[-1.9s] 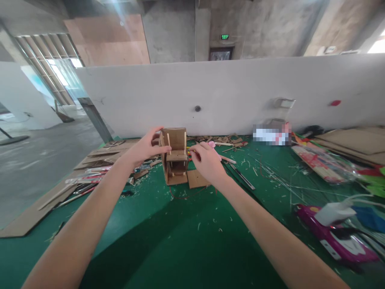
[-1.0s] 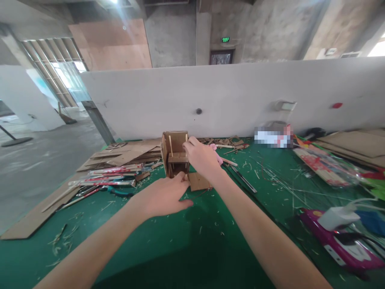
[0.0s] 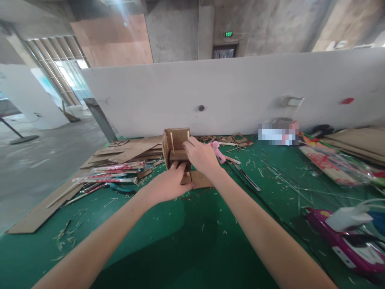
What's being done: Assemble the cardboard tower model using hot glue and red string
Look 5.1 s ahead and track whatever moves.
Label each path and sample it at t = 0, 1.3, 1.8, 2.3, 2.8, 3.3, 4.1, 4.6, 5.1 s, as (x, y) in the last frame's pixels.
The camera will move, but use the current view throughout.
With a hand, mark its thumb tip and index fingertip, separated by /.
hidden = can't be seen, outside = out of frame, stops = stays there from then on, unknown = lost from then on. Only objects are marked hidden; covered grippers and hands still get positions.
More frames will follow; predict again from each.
left hand: (196, 183)/(188, 167) (194, 183)/(188, 166) (193, 183)/(189, 166) (195, 183)/(188, 162) (193, 183)/(187, 162) (192, 183)/(186, 162) (187, 166)/(185, 166) (183, 163)/(185, 164) (183, 165)/(184, 163)
right hand: (188, 146)/(186, 149) (188, 146)/(186, 149) (188, 147)/(186, 151) (193, 149)/(188, 149) (194, 150)/(188, 151) (192, 155)/(183, 154) stops

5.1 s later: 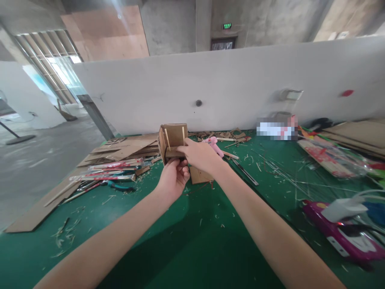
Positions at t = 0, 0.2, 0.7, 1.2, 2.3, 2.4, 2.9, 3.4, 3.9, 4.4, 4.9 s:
red string: hidden hidden hidden hidden hidden hidden hidden hidden hidden (184, 138) (174, 126)
left hand: (180, 160)/(181, 159) (183, 161)/(182, 158) (182, 165)/(182, 158) (186, 165)/(184, 159) (180, 157)/(178, 157) (180, 158)/(178, 157) (181, 159)/(181, 158) (181, 164)/(181, 164) (178, 160)/(178, 160) (175, 164)/(175, 163) (173, 164)/(174, 165)
right hand: (187, 153)/(180, 152) (188, 153)/(181, 151) (187, 150)/(182, 151) (184, 149)/(177, 151) (183, 149)/(178, 152) (183, 150)/(178, 153) (187, 150)/(178, 146) (188, 149)/(180, 144) (193, 148)/(181, 144) (198, 131)/(187, 126) (180, 108)/(171, 110)

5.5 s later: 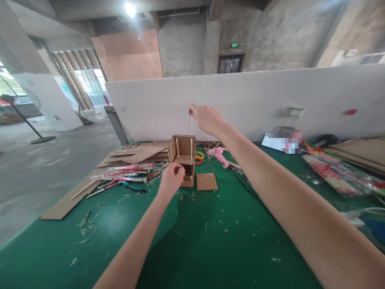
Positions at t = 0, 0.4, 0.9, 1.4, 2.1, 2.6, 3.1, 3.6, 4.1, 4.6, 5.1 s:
left hand: (183, 170)/(184, 171) (183, 171)/(184, 172) (183, 168)/(184, 171) (181, 165)/(183, 165) (187, 157)/(191, 152) (183, 162)/(191, 161) (184, 162)/(190, 155) (183, 161)/(189, 154) (184, 160)/(188, 160) (186, 157)/(186, 160) (182, 158)/(185, 161)
right hand: (196, 115)/(191, 114) (199, 129)/(193, 121) (190, 170)/(184, 168) (189, 167)/(186, 169) (192, 166)/(188, 169) (194, 162)/(189, 164) (190, 161)/(188, 161) (191, 159)/(188, 158) (191, 158)/(190, 156) (191, 159)/(187, 156) (191, 159)/(188, 160)

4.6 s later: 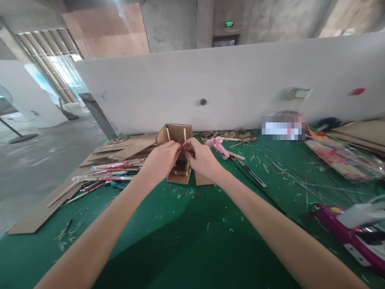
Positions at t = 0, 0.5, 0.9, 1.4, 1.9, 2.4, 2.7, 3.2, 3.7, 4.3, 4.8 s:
left hand: (180, 150)/(181, 154) (176, 152)/(180, 155) (176, 152)/(179, 156) (178, 153)/(180, 156) (170, 153)/(172, 157) (166, 155)/(167, 158) (168, 154)/(170, 157) (167, 155)/(168, 159) (165, 160)/(168, 161) (169, 161)/(170, 163) (176, 159)/(177, 161)
right hand: (187, 152)/(182, 149) (188, 152)/(183, 154) (186, 151)/(181, 154) (186, 151)/(181, 154) (185, 151)/(181, 155) (185, 155)/(183, 159) (179, 159)/(180, 162) (182, 156)/(179, 161) (185, 153)/(183, 158) (185, 153)/(184, 158) (188, 155)/(180, 158)

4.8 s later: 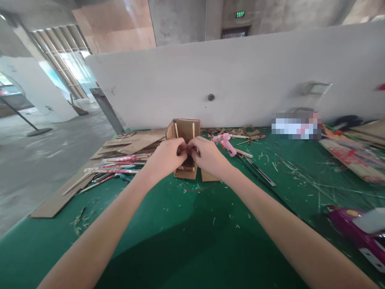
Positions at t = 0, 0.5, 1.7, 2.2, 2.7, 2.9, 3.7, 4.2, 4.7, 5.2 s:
left hand: (184, 153)/(185, 156) (182, 151)/(186, 154) (182, 152)/(183, 153) (181, 151)/(186, 147) (182, 151)/(187, 145) (181, 152)/(188, 144) (180, 154)/(185, 146) (180, 156)/(188, 147) (180, 155)/(187, 147) (183, 152)/(184, 145)
right hand: (196, 150)/(189, 153) (187, 151)/(184, 154) (188, 157)/(184, 155) (188, 151)/(183, 150) (191, 151)/(184, 151) (191, 152)/(186, 154) (188, 151)/(184, 155) (190, 151)/(184, 154) (188, 153)/(183, 155) (187, 152)/(183, 157)

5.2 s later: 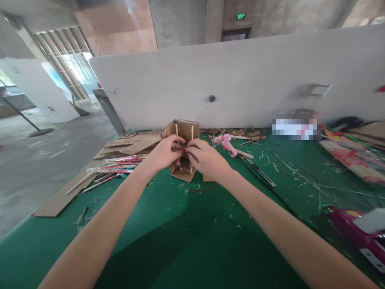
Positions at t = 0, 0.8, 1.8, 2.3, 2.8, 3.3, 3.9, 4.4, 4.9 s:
right hand: (188, 153)/(185, 157) (197, 151)/(193, 155) (194, 154)/(192, 159) (192, 152)/(188, 156) (190, 154)/(185, 157) (189, 153)/(185, 154) (192, 153)/(189, 155) stops

